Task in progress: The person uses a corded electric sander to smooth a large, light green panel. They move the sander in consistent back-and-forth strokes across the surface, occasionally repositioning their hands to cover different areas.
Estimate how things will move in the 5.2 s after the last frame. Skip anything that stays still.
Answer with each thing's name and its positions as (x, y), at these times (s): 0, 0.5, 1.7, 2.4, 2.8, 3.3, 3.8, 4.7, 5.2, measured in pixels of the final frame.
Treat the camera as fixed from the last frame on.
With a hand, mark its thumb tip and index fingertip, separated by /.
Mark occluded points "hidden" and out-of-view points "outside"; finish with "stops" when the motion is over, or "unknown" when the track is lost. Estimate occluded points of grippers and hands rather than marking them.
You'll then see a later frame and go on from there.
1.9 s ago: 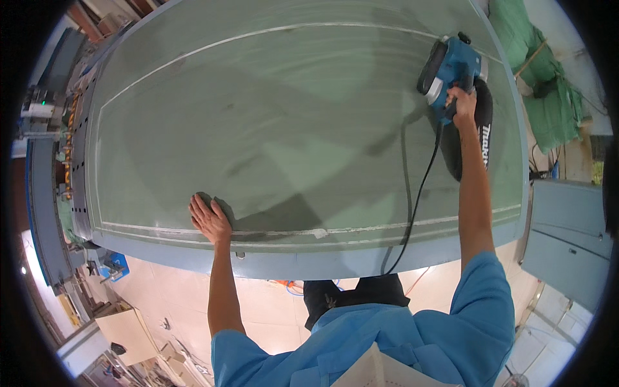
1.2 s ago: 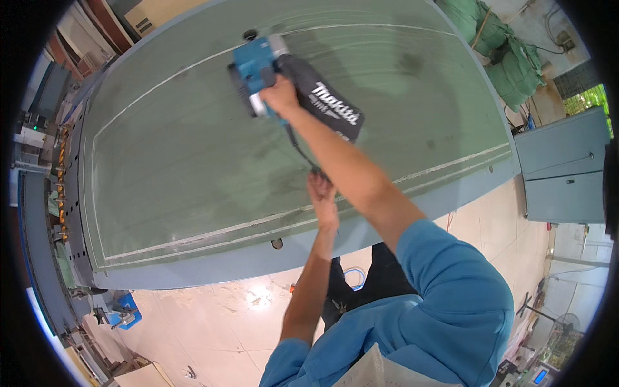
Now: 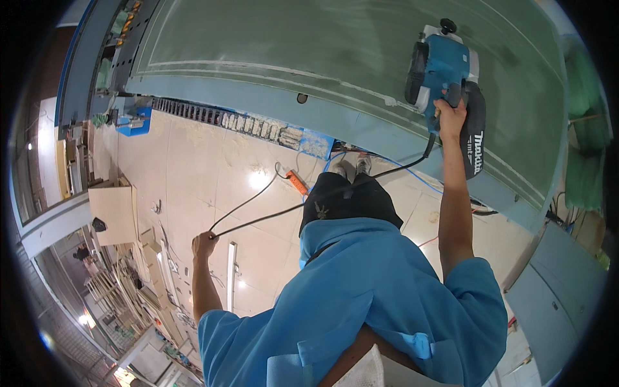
blue Makita belt sander with black dust bag: (446, 75) (470, 115) (212, 70) (302, 66) (391, 85) (390, 103) (268, 70) (178, 67) (190, 60)
black power cord: (280, 213) (252, 234) (196, 193) (216, 193) (217, 203) (229, 209) (194, 142) stops
left hand: (219, 237)/(215, 239) (206, 252)/(202, 254) (155, 221)/(157, 225) (184, 201)/(182, 201) (177, 217)/(174, 217) (197, 234)/(195, 234) (208, 41)/(215, 31) (178, 35)/(183, 28) (193, 28)/(199, 21)
right hand: (437, 100)/(443, 92) (451, 138)/(459, 131) (215, 94)/(219, 84) (305, 98)/(315, 86) (381, 120)/(390, 110) (372, 128)/(385, 121) (251, 103)/(261, 92) (169, 94)/(173, 83) (182, 93)/(195, 81)

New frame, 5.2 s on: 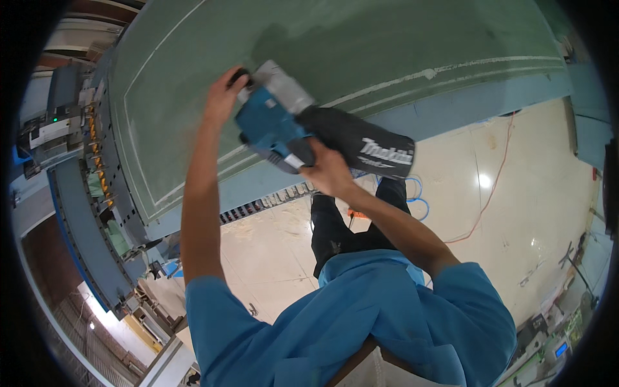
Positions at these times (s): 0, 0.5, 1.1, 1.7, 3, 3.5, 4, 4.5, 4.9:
blue Makita belt sander with black dust bag: (276, 121) (447, 64) (371, 95) (207, 166) (447, 73) (367, 74) (209, 135) (194, 152) (203, 126)
left hand: (245, 77)/(241, 68) (436, 11)/(426, 3) (379, 40)/(375, 29) (190, 130)/(190, 117) (442, 21)/(432, 13) (376, 21)/(373, 13) (185, 99)/(186, 90) (165, 130)/(165, 125) (177, 91)/(179, 86)
right hand: (304, 169)/(306, 144) (451, 108)/(452, 98) (358, 146)/(366, 129) (212, 219)/(215, 196) (451, 115)/(450, 104) (353, 122)/(361, 108) (218, 182)/(222, 158) (212, 183)/(209, 168) (219, 165)/(222, 143)

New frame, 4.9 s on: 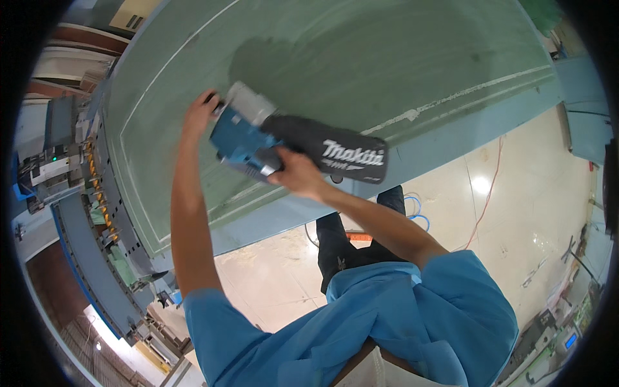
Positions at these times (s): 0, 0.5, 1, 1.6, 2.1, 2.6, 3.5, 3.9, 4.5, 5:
blue Makita belt sander with black dust bag: (249, 135) (417, 72) (369, 122) (212, 202) (207, 207) (249, 186) (237, 200) (183, 231) (173, 200) (243, 106)
left hand: (216, 96)/(216, 93) (411, 11)/(401, 5) (382, 65)/(381, 50) (189, 168)/(187, 155) (177, 180)/(176, 170) (227, 140)/(226, 124) (222, 154)/(221, 136) (160, 206)/(158, 195) (148, 179)/(148, 172) (227, 59)/(224, 51)
right hand: (271, 178)/(273, 154) (421, 117)/(423, 105) (343, 176)/(355, 157) (222, 252)/(224, 235) (232, 249)/(228, 229) (267, 231)/(271, 210) (249, 247)/(251, 228) (201, 268)/(198, 251) (189, 229)/(184, 213) (257, 146)/(261, 127)

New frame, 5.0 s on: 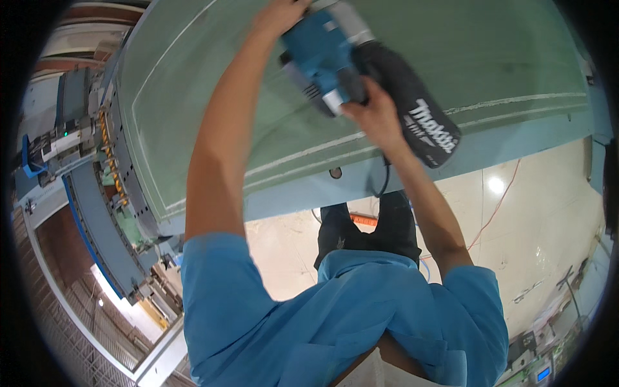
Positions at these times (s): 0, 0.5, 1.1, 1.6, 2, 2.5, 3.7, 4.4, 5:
blue Makita belt sander with black dust bag: (327, 56) (457, 92) (275, 134) (210, 148) (249, 87) (400, 34) (200, 151) (291, 32) (414, 11)
left hand: (310, 0)/outside (461, 38)/(459, 25) (264, 83)/(268, 67) (183, 122)/(184, 114) (223, 48)/(222, 45) outside (213, 183)/(206, 185) stops
right hand: (346, 107)/(350, 85) (417, 128)/(424, 114) (268, 182)/(279, 164) (224, 183)/(224, 163) (266, 123)/(271, 101) (389, 69)/(396, 61) (219, 163)/(217, 150) (302, 53)/(306, 39) (407, 27)/(413, 22)

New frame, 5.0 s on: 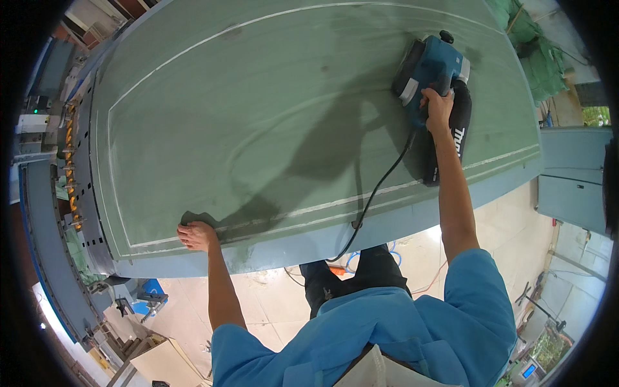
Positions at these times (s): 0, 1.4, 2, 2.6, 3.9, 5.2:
blue Makita belt sander with black dust bag: (433, 75) (205, 131) (238, 87) (346, 52) (283, 91) (305, 56)
left hand: (188, 222)/(179, 224) (194, 221)/(183, 223) (195, 223)/(183, 225) (192, 224)/(182, 226) (191, 178)/(176, 181) (188, 180)/(174, 184)
right hand: (424, 89)/(429, 85) (223, 162)/(225, 141) (253, 109)/(258, 93) (347, 70)/(351, 66) (283, 130)/(288, 115) (311, 78)/(318, 69)

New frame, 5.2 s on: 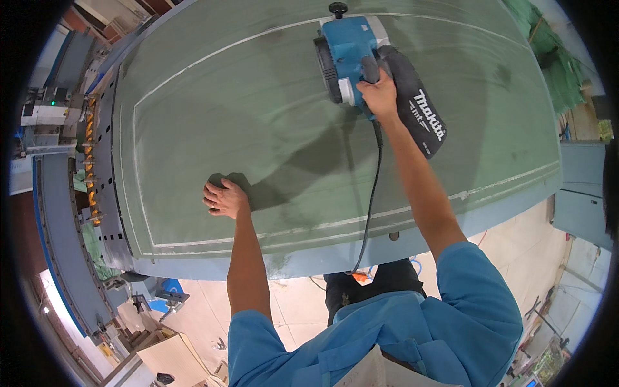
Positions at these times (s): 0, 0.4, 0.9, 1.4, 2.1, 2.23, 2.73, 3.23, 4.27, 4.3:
blue Makita belt sander with black dust bag: (353, 60) (417, 62) (442, 63) (386, 42) (211, 82) (207, 71) (268, 23) (366, 10) (395, 36) (389, 34)
left hand: (223, 179)/(206, 183) (221, 181)/(204, 183) (223, 183)/(207, 185) (229, 190)/(211, 192) (220, 190)/(203, 193) (219, 191)/(202, 194) (215, 192)/(199, 195) stops
right hand: (359, 83)/(365, 74) (418, 84)/(422, 78) (435, 76)/(440, 74) (380, 67)/(386, 57) (224, 101)/(229, 89) (221, 87)/(226, 76) (277, 33)/(283, 25) (363, 6)/(370, 3) (395, 50)/(400, 48) (387, 50)/(392, 47)

